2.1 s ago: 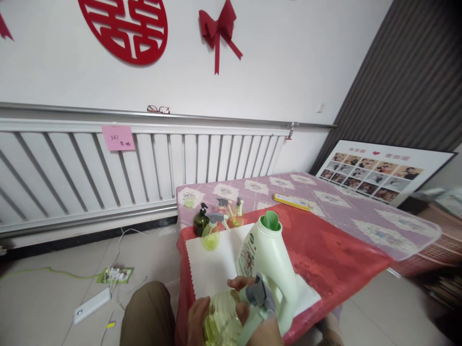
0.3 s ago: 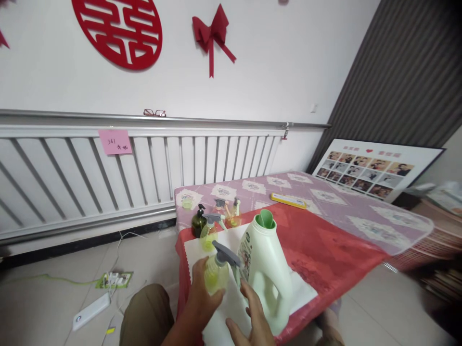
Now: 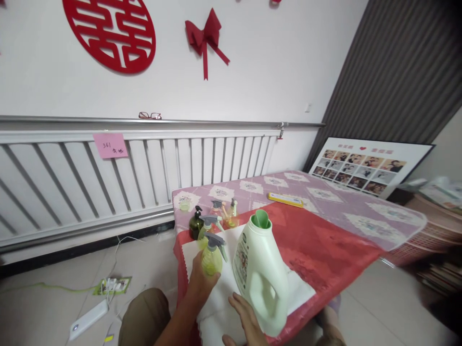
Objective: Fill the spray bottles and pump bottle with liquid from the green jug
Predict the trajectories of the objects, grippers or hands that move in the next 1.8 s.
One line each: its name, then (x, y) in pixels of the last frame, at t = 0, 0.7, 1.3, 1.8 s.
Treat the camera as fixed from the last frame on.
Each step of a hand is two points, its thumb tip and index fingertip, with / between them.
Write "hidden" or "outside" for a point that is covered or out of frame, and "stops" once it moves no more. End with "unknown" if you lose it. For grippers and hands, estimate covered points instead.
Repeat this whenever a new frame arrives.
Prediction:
light green detergent jug: (260, 267) (260, 267) (269, 265) (280, 262)

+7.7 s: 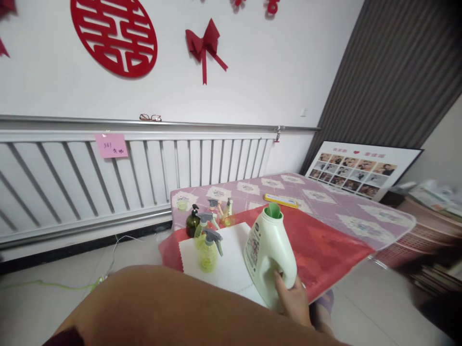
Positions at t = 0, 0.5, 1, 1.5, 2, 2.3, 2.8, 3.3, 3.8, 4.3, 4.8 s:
yellow ribbed spray bottle: (207, 255) (207, 255) (207, 255) (207, 255) (207, 255) (207, 255) (209, 254) (210, 257) (216, 263) stops
gray trigger spray head: (213, 236) (213, 236) (213, 236) (213, 236) (213, 236) (213, 236) (215, 236) (216, 239) (227, 245) (225, 243) (225, 242)

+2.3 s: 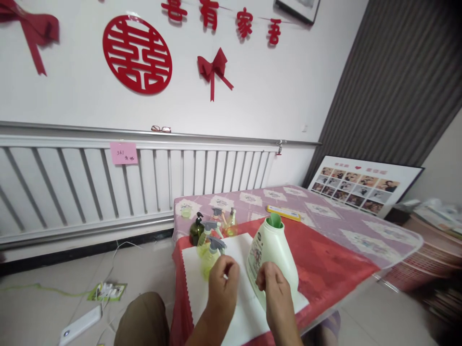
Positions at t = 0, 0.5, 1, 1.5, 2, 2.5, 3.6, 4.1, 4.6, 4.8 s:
yellow ribbed spray bottle: (208, 263) (211, 263) (212, 266) (218, 272) (219, 272) (220, 274) (221, 275) (224, 276) (225, 280) (226, 280)
gray trigger spray head: (217, 245) (217, 245) (218, 248) (229, 255) (228, 252) (228, 251) (230, 250) (235, 247) (239, 247) (239, 248)
left hand: (234, 262)/(236, 271) (217, 275)/(202, 253) (216, 276)/(205, 255) (222, 281)/(214, 259) (223, 284)/(216, 258) (223, 285)/(216, 258) (224, 288)/(216, 258) (224, 291)/(219, 261) (225, 295)/(222, 264) (225, 295)/(221, 264)
right hand: (267, 262)/(263, 282) (235, 271)/(236, 269) (218, 253)/(220, 249) (219, 254)/(219, 248) (221, 257)/(222, 252) (222, 257)/(222, 254) (223, 257)/(223, 255) (229, 252)/(226, 248) (232, 252)/(230, 250) (230, 255)/(231, 252)

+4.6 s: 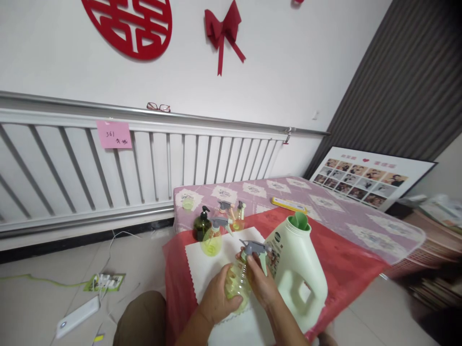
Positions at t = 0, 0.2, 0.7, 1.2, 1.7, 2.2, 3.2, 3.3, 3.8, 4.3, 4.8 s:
light green detergent jug: (296, 269) (296, 269) (296, 269) (296, 269) (296, 269) (296, 269) (296, 269) (300, 271) (298, 266) (314, 254) (321, 265)
yellow ribbed spray bottle: (236, 283) (236, 283) (238, 280) (221, 268) (177, 274) (191, 286) (240, 269) stops
gray trigger spray head: (255, 250) (255, 251) (274, 247) (299, 243) (211, 272) (208, 269) (203, 275) stops
left hand: (237, 300)/(232, 264) (237, 300)/(230, 264) (238, 300)/(229, 261) (226, 283)/(213, 256) (179, 282)/(165, 265) (199, 295)/(182, 269) (245, 282)/(230, 255) (244, 280)/(229, 253) (243, 281)/(229, 254) (245, 284)/(230, 256) (245, 284)/(230, 255)

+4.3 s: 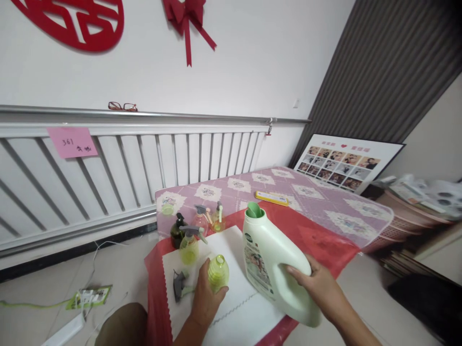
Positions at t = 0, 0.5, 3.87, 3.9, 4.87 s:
light green detergent jug: (274, 261) (275, 279) (271, 278) stops

